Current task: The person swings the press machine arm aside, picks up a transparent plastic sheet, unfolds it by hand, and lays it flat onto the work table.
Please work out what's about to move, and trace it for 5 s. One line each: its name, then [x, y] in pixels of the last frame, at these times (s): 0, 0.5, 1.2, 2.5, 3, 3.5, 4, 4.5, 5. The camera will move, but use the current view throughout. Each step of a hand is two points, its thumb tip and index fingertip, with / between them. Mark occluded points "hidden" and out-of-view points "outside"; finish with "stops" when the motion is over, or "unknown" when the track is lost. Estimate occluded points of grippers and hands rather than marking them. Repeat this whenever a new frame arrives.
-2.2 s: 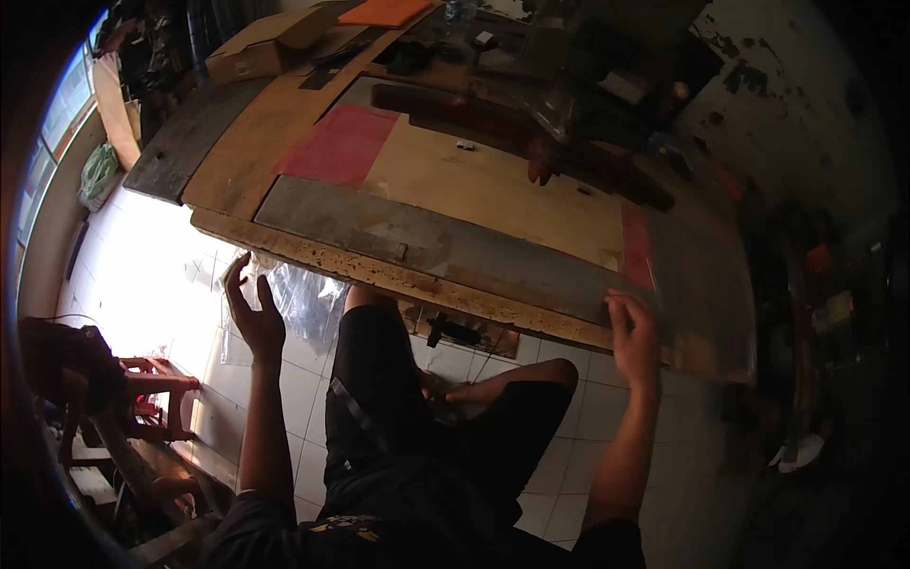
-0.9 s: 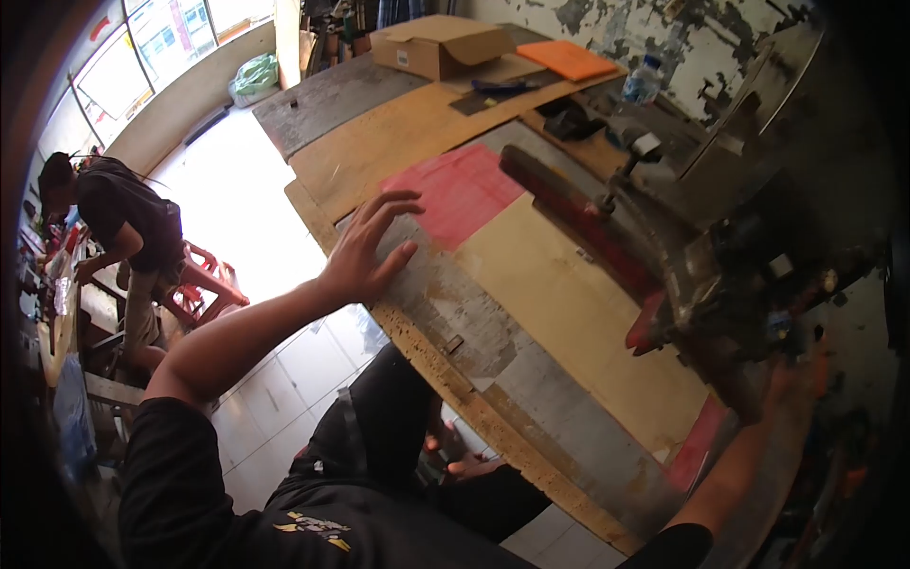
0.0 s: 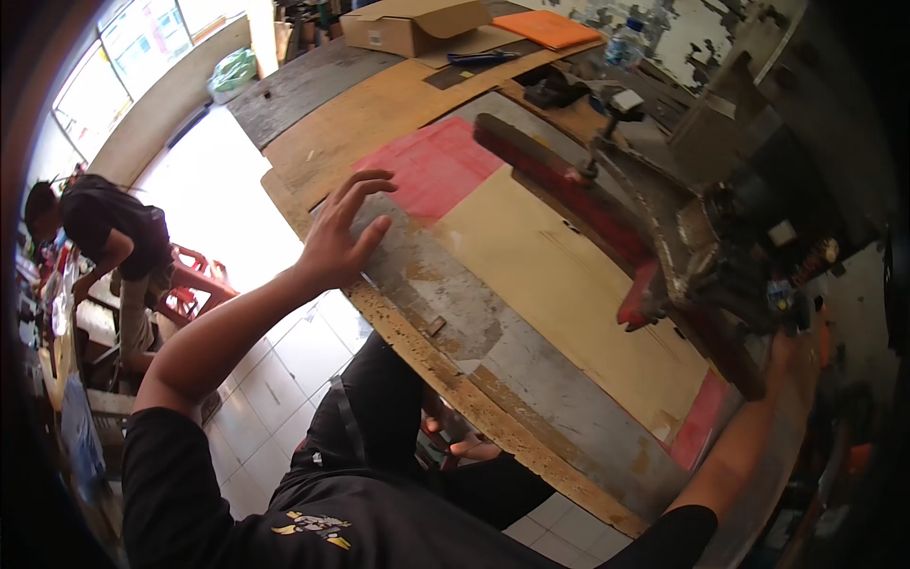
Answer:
transparent plastic sheet: [756, 488] [756, 488] [756, 488] [756, 488] [756, 488] [756, 488] [756, 488] [756, 488] [754, 451]
right hand: [786, 318]/[806, 320] [784, 331]/[805, 330] [781, 327]/[795, 333] [789, 325]/[810, 337] [789, 326]/[812, 337] [789, 326]/[812, 337] [785, 322]/[804, 329] [810, 355]/[804, 352] [852, 392]/[855, 376]

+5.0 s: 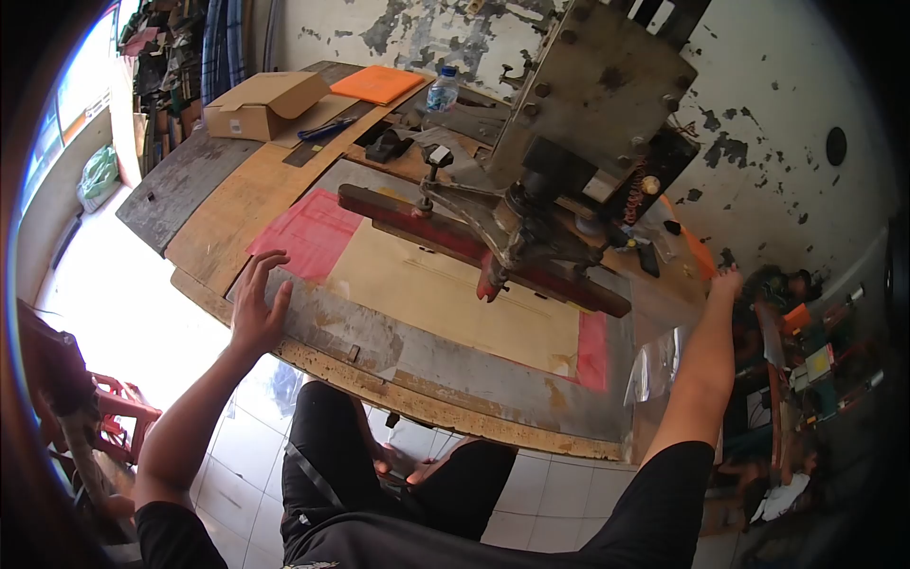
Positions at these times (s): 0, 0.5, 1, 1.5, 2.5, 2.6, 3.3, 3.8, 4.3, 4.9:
transparent plastic sheet: [663, 356] [685, 371] [677, 387] stops
left hand: [287, 285]/[284, 261] [285, 290]/[277, 263] [249, 334]/[218, 303] unknown
right hand: [734, 273]/[731, 262] [783, 292]/[780, 281] [781, 441]/[771, 441] unknown

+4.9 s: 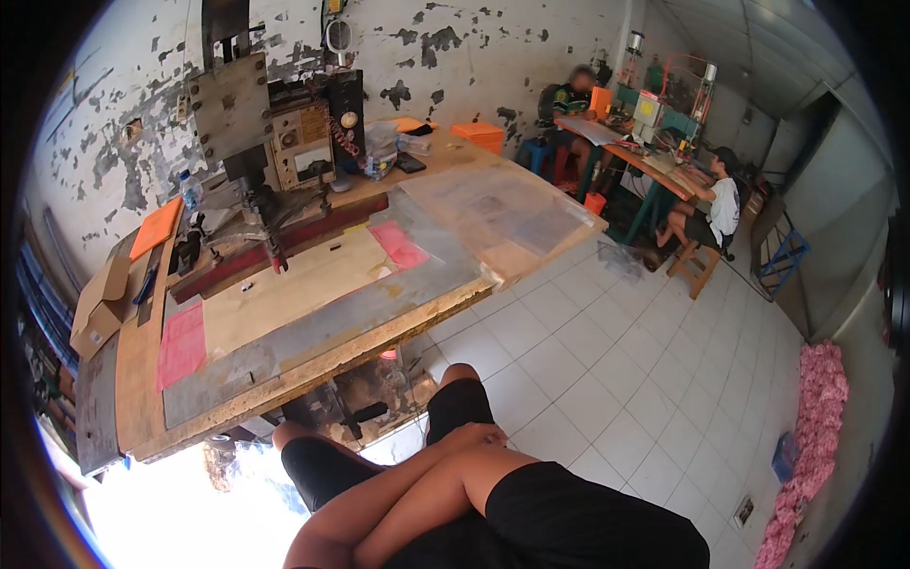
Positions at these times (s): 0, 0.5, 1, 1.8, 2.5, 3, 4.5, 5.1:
left hand: [497, 446]/[504, 440] [498, 441]/[498, 439] [415, 424]/[418, 428] [370, 424]/[360, 421] [353, 410]/[343, 411] [352, 408]/[343, 408] [353, 413]/[347, 410] [350, 403]/[345, 418]
right hand: outside outside outside outside [356, 563]/[351, 561] [346, 398]/[342, 384] [369, 367]/[382, 345] [373, 366]/[383, 341]

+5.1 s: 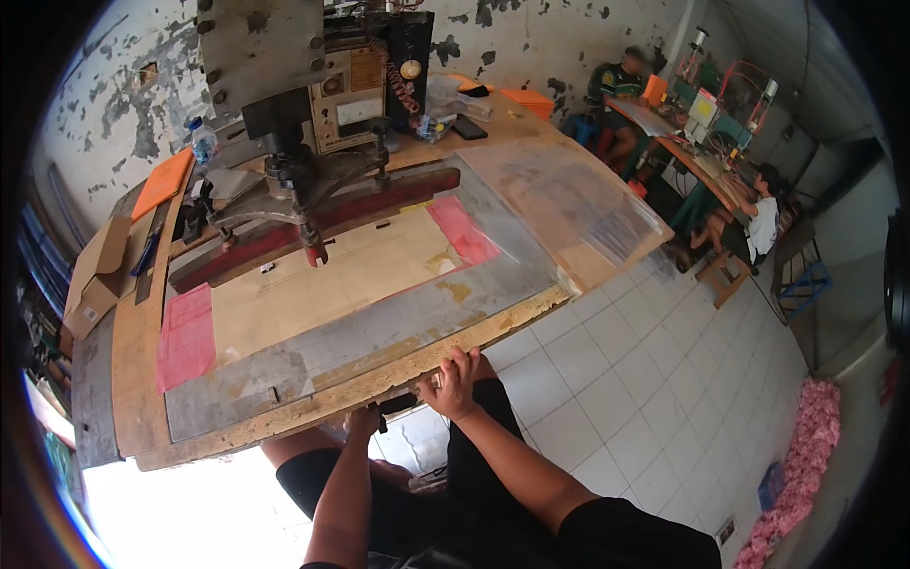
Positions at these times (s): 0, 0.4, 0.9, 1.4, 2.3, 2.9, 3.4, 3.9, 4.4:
left hand: [377, 397]/[369, 410] [378, 405]/[367, 412] [377, 407]/[368, 412] [378, 405]/[367, 407] [373, 465]/[388, 386] [445, 510]/[444, 439] [434, 528]/[454, 464] [457, 550]/[443, 541] outside/[479, 550]
right hand: [420, 374]/[441, 354] [419, 375]/[441, 355] [418, 375]/[442, 356] [419, 375]/[441, 355] [395, 490]/[384, 441] outside/[370, 532] [500, 568]/[461, 534] [447, 493]/[383, 500] [484, 568]/outside

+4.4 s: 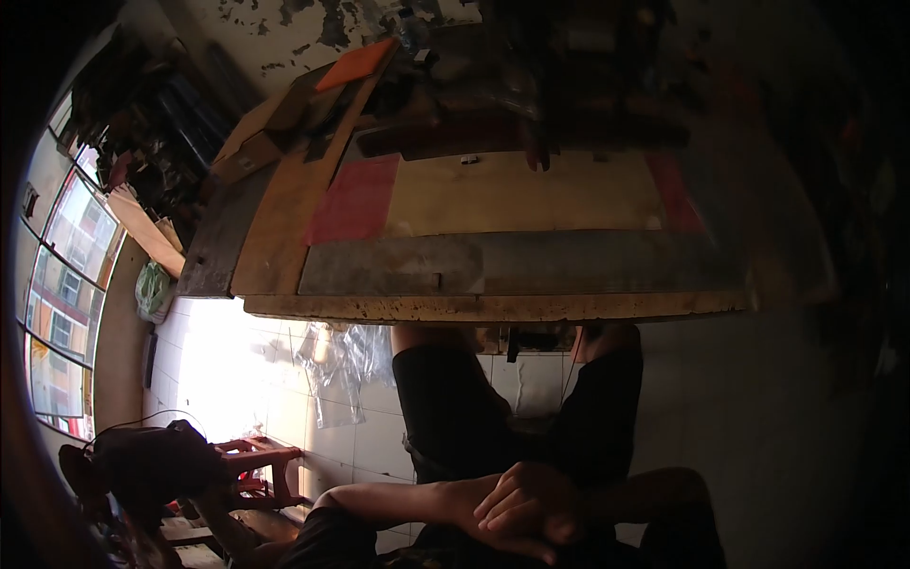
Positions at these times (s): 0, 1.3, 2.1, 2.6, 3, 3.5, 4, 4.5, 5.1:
left hand: [533, 559]/[548, 518] [513, 533]/[563, 500] [553, 275]/[572, 293] [540, 277]/[578, 289] [543, 279]/[579, 288] [557, 292]/[583, 288] [548, 285]/[581, 287] [534, 274]/[575, 286] [518, 260]/[572, 280]
right hand: [553, 542]/[486, 518] [503, 488]/[495, 484] [532, 308]/[522, 301] [557, 275]/[523, 318] [555, 275]/[526, 318] [569, 262]/[535, 302] [557, 272]/[532, 299] [538, 307]/[531, 275] [535, 303]/[530, 267]

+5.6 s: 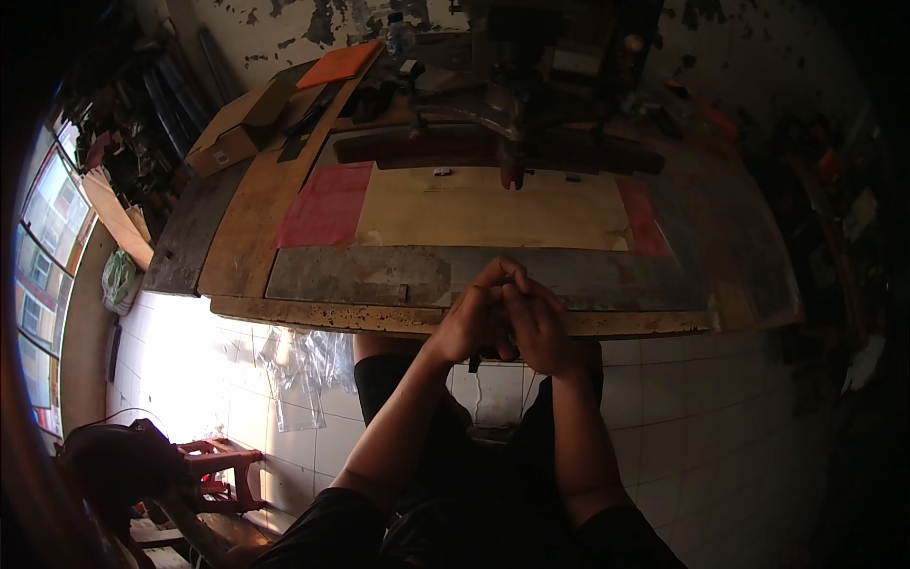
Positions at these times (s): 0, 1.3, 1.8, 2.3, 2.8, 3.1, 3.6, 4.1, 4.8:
left hand: [498, 283]/[518, 283] [500, 278]/[520, 279] [520, 286]/[522, 278] [517, 284]/[524, 281] stops
right hand: [504, 299]/[491, 295] [506, 311]/[497, 286] [524, 287]/[501, 268] [526, 284]/[497, 282] [524, 284]/[493, 289] [523, 288]/[493, 298] [520, 286]/[497, 282] [520, 285]/[495, 275] [524, 288]/[499, 297]

